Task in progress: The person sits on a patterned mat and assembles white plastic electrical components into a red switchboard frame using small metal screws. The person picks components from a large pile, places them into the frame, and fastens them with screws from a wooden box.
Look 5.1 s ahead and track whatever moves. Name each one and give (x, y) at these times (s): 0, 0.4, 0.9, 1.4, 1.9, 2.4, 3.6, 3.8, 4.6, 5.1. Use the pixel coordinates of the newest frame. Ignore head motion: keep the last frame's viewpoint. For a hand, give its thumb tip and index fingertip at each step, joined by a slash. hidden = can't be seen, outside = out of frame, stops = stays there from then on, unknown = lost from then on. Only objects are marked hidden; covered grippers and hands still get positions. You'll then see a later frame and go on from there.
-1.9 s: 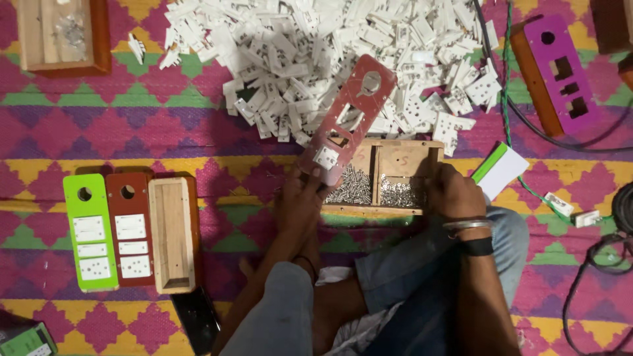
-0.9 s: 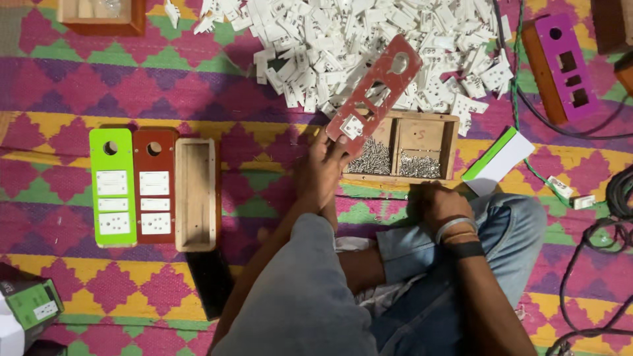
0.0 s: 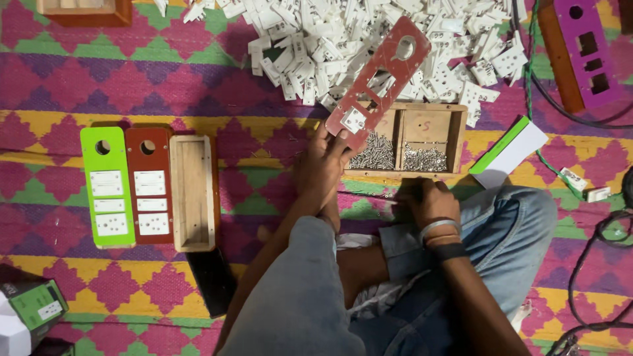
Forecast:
left hand: (346, 127)/(349, 110) (347, 127)/(349, 110) (352, 124)/(354, 106) (353, 121)/(355, 105) (354, 121)/(356, 104) (353, 119)/(354, 99) (353, 112)/(354, 93) (353, 110)/(354, 89) (356, 111)/(356, 88) (358, 112)/(357, 91)
right hand: (394, 186)/(415, 175) (398, 186)/(397, 177) (393, 188)/(391, 178) (383, 190)/(383, 181) (390, 191)/(387, 182) (396, 179)/(400, 172) (423, 163)/(423, 152) (389, 179)/(385, 163) (380, 177)/(383, 161) (381, 154)/(390, 156)

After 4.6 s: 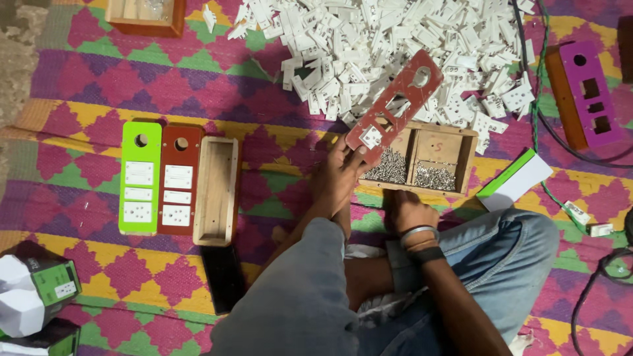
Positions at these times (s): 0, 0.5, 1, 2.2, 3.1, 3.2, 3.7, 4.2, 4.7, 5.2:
right hand: (390, 194)/(393, 179) (393, 171)/(401, 175) (403, 173)/(413, 173) (355, 204)/(370, 179) (380, 195)/(380, 172) (381, 199)/(381, 181) (383, 205)/(384, 198) (392, 206)/(388, 200) (412, 172)/(412, 161) (384, 199)/(385, 185)

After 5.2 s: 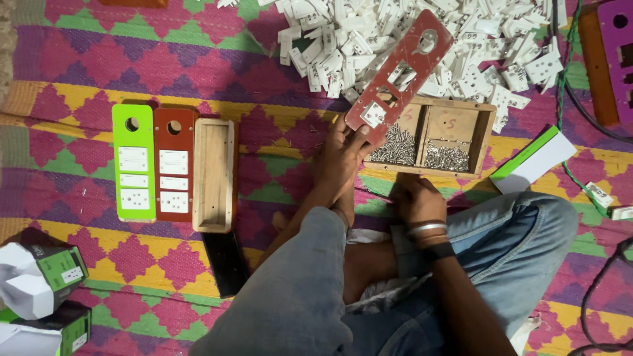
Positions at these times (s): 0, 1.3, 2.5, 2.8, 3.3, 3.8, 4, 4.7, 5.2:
red switchboard frame: (400, 78) (391, 86) (393, 80) (395, 80) (394, 81) (394, 80) (395, 79) (386, 80) (389, 83)
left hand: (377, 106)/(376, 86) (370, 107)/(369, 88) (365, 114)/(363, 95) (366, 114)/(365, 94) (366, 116)/(365, 99) (366, 115)/(364, 97) (367, 114)/(365, 96) (357, 120)/(357, 104) (360, 120)/(359, 101)
right hand: (389, 181)/(390, 167) (440, 145)/(439, 142) (420, 194)/(430, 195) (414, 199)/(416, 203) (402, 199)/(405, 200) (397, 207)/(392, 195) (387, 206)/(388, 203) (442, 204)/(447, 190) (432, 198)/(437, 195)

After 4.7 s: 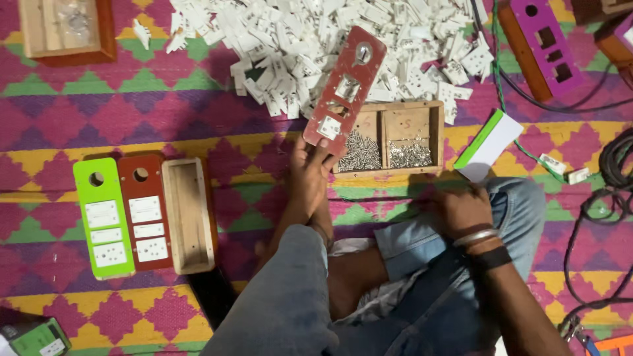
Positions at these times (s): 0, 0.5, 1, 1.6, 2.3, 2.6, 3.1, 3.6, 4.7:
red switchboard frame: (345, 92) (349, 95) (384, 115) (381, 117) (384, 108) stops
left hand: (325, 134)/(323, 119) (328, 134)/(324, 116) (344, 156)/(338, 135) (349, 162)/(329, 132) (356, 157)/(334, 125) (356, 158)/(336, 131) (356, 159)/(334, 125) (354, 162)/(333, 141) (355, 161)/(335, 140)
right hand: (423, 199)/(425, 185) (413, 196)/(418, 192) (408, 159)/(410, 151) (403, 161)/(406, 155) (375, 157)/(375, 151) (372, 156)/(377, 148) (372, 156)/(376, 149) (368, 158)/(373, 148) (367, 158)/(371, 146)

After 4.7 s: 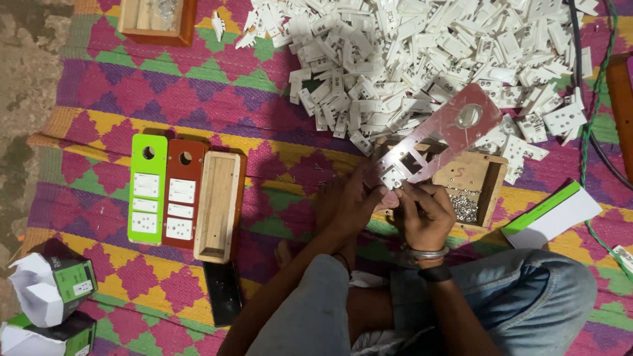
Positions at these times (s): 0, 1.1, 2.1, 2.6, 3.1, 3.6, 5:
red switchboard frame: (433, 142) (419, 135) (427, 151) (448, 156) (449, 157) (447, 154) (398, 148)
left hand: (386, 191)/(372, 164) (382, 185)/(368, 167) (376, 192)/(372, 174) (401, 197)/(394, 167) (402, 195)/(396, 168) (399, 195)/(393, 170) (385, 196)/(351, 151)
right hand: (399, 192)/(407, 181) (381, 209)/(394, 184) (443, 188)/(440, 186) (415, 182)/(417, 176) (416, 181)/(418, 174) (422, 169)/(429, 170) (460, 78)/(469, 74)

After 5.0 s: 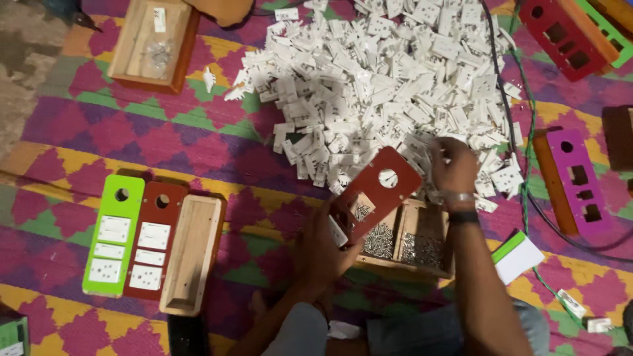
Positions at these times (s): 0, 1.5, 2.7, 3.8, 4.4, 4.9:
red switchboard frame: (373, 196) (402, 215) (379, 201) (383, 203) (392, 201) (373, 198)
white plastic switch: hidden (378, 229) (351, 216) (359, 216) (365, 216) (351, 214)
left hand: (361, 242)/(329, 197) (363, 247)/(358, 199) (361, 236)/(338, 194) (363, 236)/(340, 195) (372, 237)/(351, 193) (355, 229)/(337, 195)
right hand: (424, 137)/(431, 135) (378, 239)/(389, 236) (367, 239)/(368, 230) (396, 244)/(393, 237) (377, 232)/(375, 228) (369, 230)/(374, 235)

